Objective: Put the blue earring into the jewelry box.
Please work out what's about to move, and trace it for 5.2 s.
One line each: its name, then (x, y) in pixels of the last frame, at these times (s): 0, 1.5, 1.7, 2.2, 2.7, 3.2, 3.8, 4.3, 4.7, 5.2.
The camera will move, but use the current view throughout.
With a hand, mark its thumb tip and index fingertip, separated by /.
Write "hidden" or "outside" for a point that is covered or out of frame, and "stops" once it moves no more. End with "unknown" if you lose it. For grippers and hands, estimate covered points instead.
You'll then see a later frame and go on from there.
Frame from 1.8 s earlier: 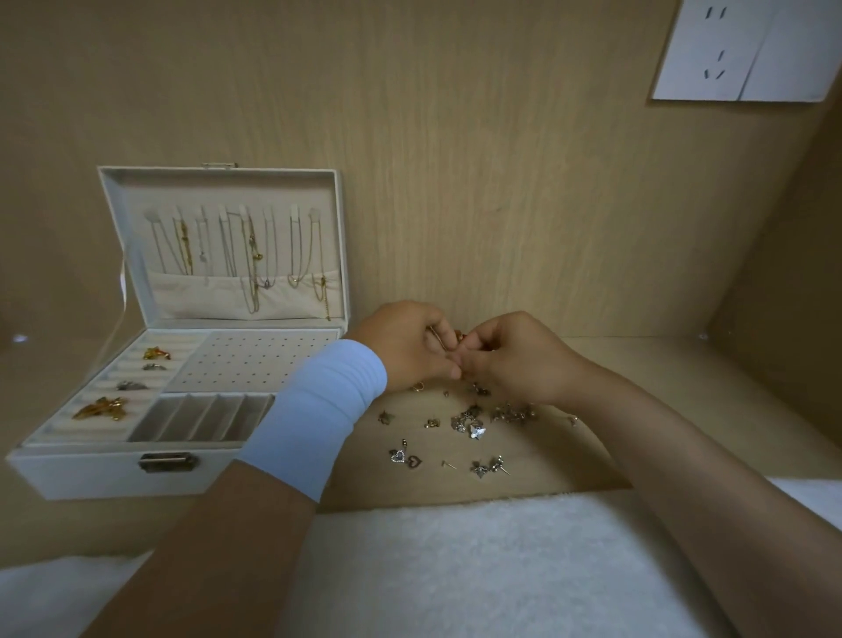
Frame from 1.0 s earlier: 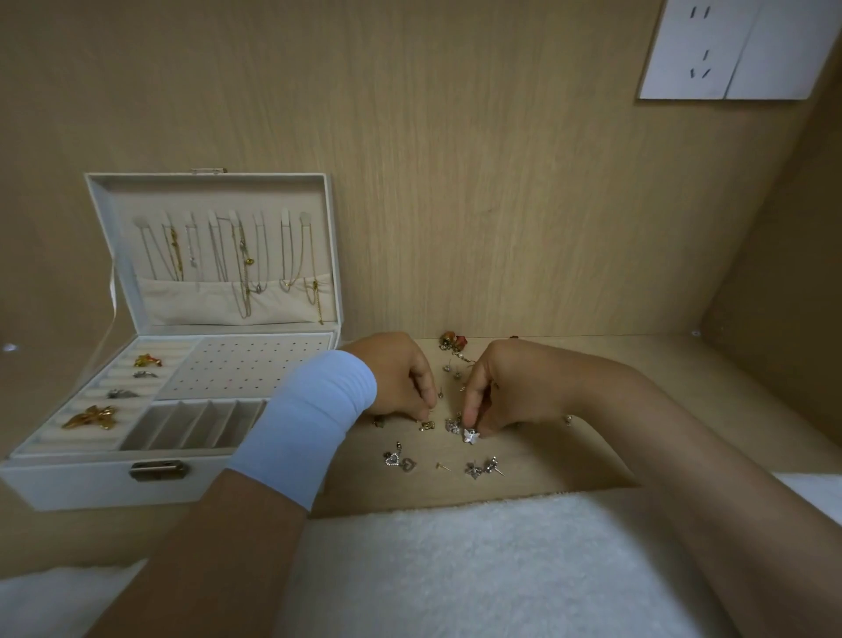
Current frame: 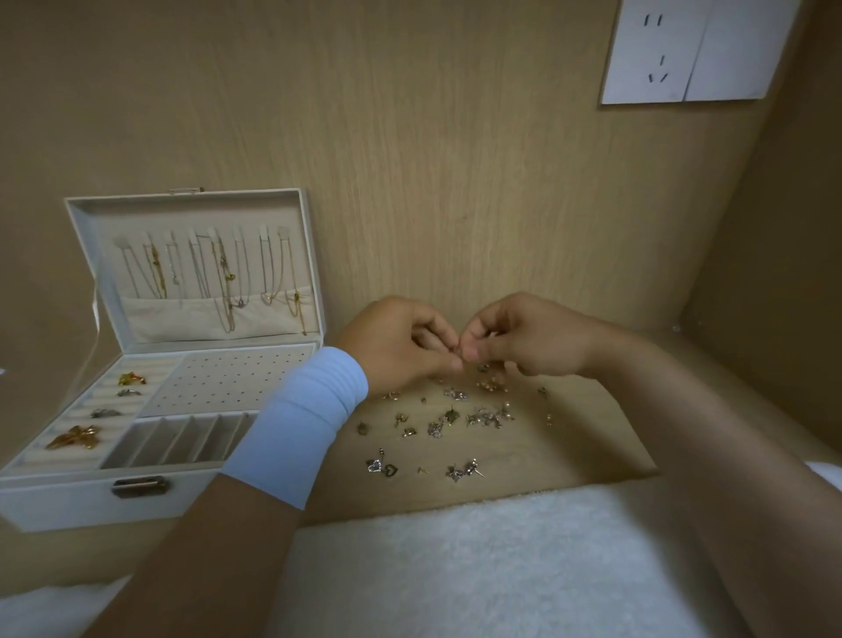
left hand: (461, 369)/(457, 352) (472, 352)/(481, 351) (477, 354)/(482, 352) (470, 345)/(477, 339) (461, 335)/(473, 328) (430, 394)/(430, 389) (422, 366)/(423, 369) (451, 411)/(442, 406) (467, 419)/(461, 415) (467, 404)/(460, 403)
right hand: (471, 353)/(467, 361) (494, 351)/(488, 351) (499, 355)/(493, 355) (515, 340)/(514, 346) (513, 339)/(516, 343) (440, 391)/(436, 386) (461, 371)/(453, 372) (497, 424)/(489, 418) (484, 420)/(482, 413) (490, 380)/(493, 388)

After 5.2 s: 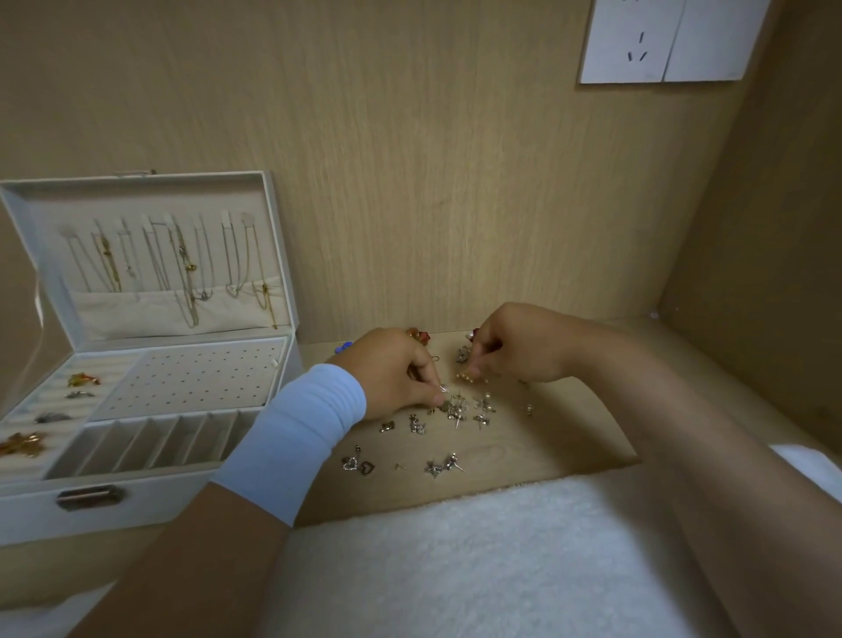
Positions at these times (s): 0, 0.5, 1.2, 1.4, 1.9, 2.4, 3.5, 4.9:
left hand: (447, 397)/(440, 395) (441, 364)/(436, 366) (451, 321)/(429, 303) (454, 318)/(448, 318) (475, 402)/(480, 392) (466, 376)/(472, 373) (441, 358)/(445, 352) (473, 364)/(464, 373)
right hand: (471, 371)/(473, 379) (480, 370)/(481, 378) (448, 344)/(436, 335) (469, 343)/(470, 339) (502, 394)/(497, 390) (524, 414)/(534, 407) (492, 418)/(478, 405) (469, 391)/(467, 385)

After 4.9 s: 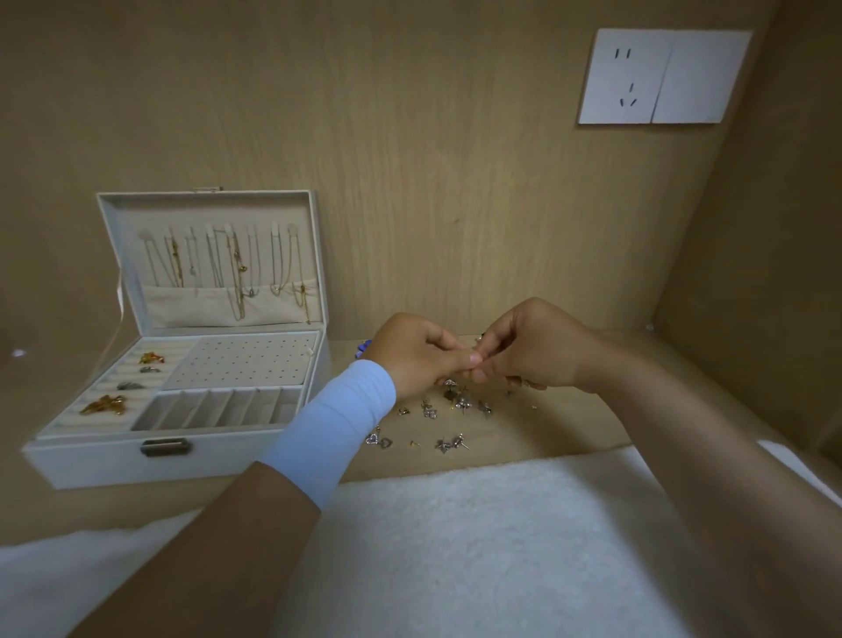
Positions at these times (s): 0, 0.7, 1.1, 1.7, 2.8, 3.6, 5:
silver bow earring: (463, 396) (463, 396) (463, 396) (456, 396) (455, 394) (455, 380) hidden
left hand: (479, 356)/(471, 363) (475, 391)/(482, 386) (461, 385)/(467, 382) (451, 386)/(464, 386) (433, 320)/(438, 330) (441, 336)/(447, 338) (537, 368)/(545, 362)
right hand: (475, 379)/(474, 373) (496, 399)/(496, 401) (485, 405)/(480, 399) (486, 379)/(482, 381) (475, 357)/(467, 354) (461, 376)/(457, 378) (564, 361)/(553, 364)

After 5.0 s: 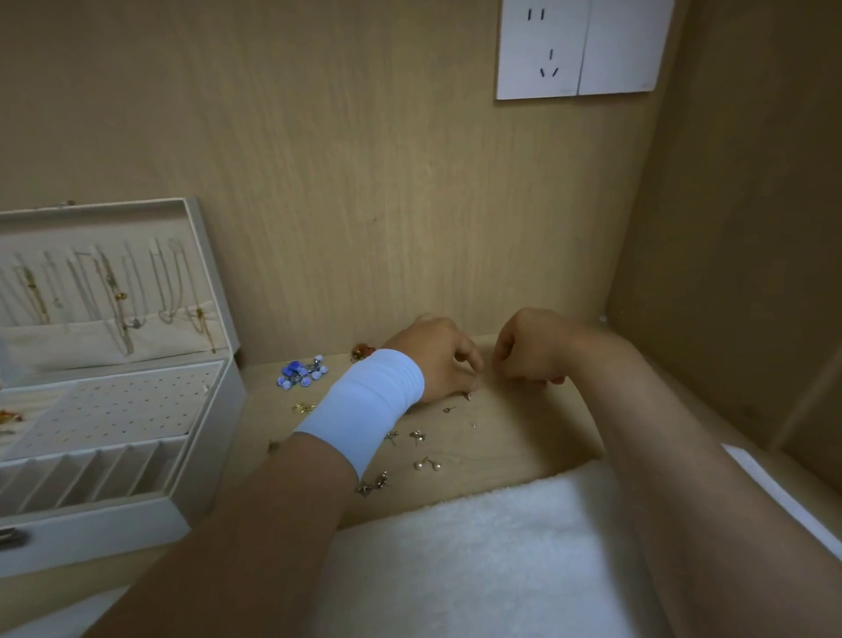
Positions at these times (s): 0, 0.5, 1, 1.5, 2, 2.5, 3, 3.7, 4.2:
dark green flower earring: (370, 418) (370, 418) (364, 417) (337, 424) (309, 430) (280, 437) stops
left hand: (477, 380)/(487, 371) (410, 337)/(419, 336) (333, 384)/(341, 377) (320, 385)/(315, 368) (293, 439)/(284, 431) (264, 445)/(269, 427) (315, 452)/(317, 437) (363, 372)/(364, 378) (398, 327)/(404, 345)
right hand: (507, 368)/(496, 373) (467, 339)/(458, 341) (360, 419)/(355, 408) (317, 365)/(317, 374) (289, 409)/(292, 422) (287, 414)/(274, 417) (352, 394)/(340, 400) (399, 357)/(389, 350) (400, 340)/(400, 333)

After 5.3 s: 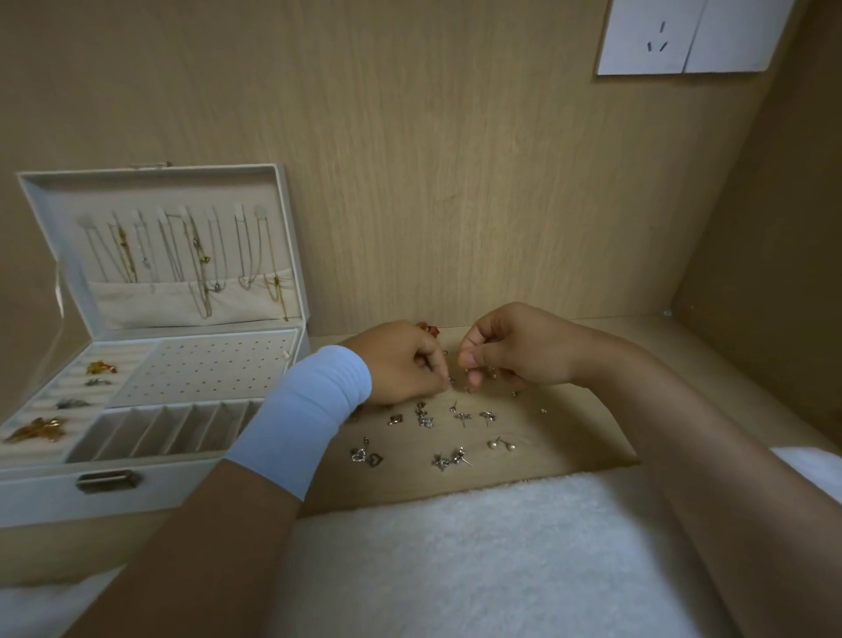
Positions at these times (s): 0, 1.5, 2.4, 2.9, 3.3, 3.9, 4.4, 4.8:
left hand: (447, 381)/(448, 387) (457, 398)/(475, 398) (442, 336)/(442, 321) (442, 320)/(439, 310) (427, 400)/(445, 394) (422, 417)/(438, 407) (438, 390)/(447, 387) (452, 338)/(435, 323)
right hand: (462, 357)/(464, 368) (517, 386)/(507, 381) (458, 346)/(450, 328) (450, 336)/(447, 328) (506, 401)/(501, 396) (464, 381)/(468, 380) (463, 361)/(464, 366) (451, 352)/(443, 335)

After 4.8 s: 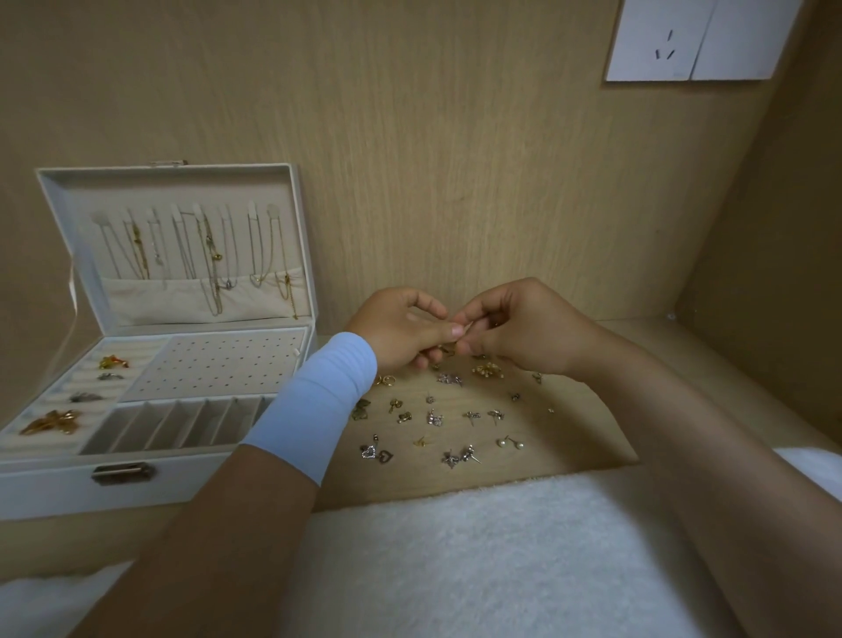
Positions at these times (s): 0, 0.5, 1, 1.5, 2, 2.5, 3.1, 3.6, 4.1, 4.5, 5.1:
small silver heart earring: (434, 418) (434, 418) (434, 418) (434, 418) (434, 418) (434, 418) (434, 420) (433, 394) (429, 394) (420, 387) (426, 403)
thin silver stud earring: (471, 416) (471, 416) (471, 416) (471, 416) (471, 416) (471, 416) (469, 418) (464, 395) (465, 399) hidden hidden
left hand: (461, 337)/(445, 322) (439, 342)/(449, 341) (443, 378)/(455, 372) (439, 353)/(441, 357) (429, 371)/(434, 366) (426, 385)/(433, 372) (437, 424)/(442, 409) (434, 395)/(440, 394) (426, 393)/(444, 387) (415, 384)/(431, 381) (424, 396)/(441, 402)
right hand: (461, 351)/(453, 334) (474, 366)/(470, 368) (477, 398)/(468, 388) (448, 371)/(447, 370) (453, 343)/(455, 361) (438, 379)/(437, 379) (466, 416)/(461, 407) (459, 389)/(461, 395) (466, 392)/(457, 380) (453, 390)/(441, 388) (467, 371)/(466, 369)

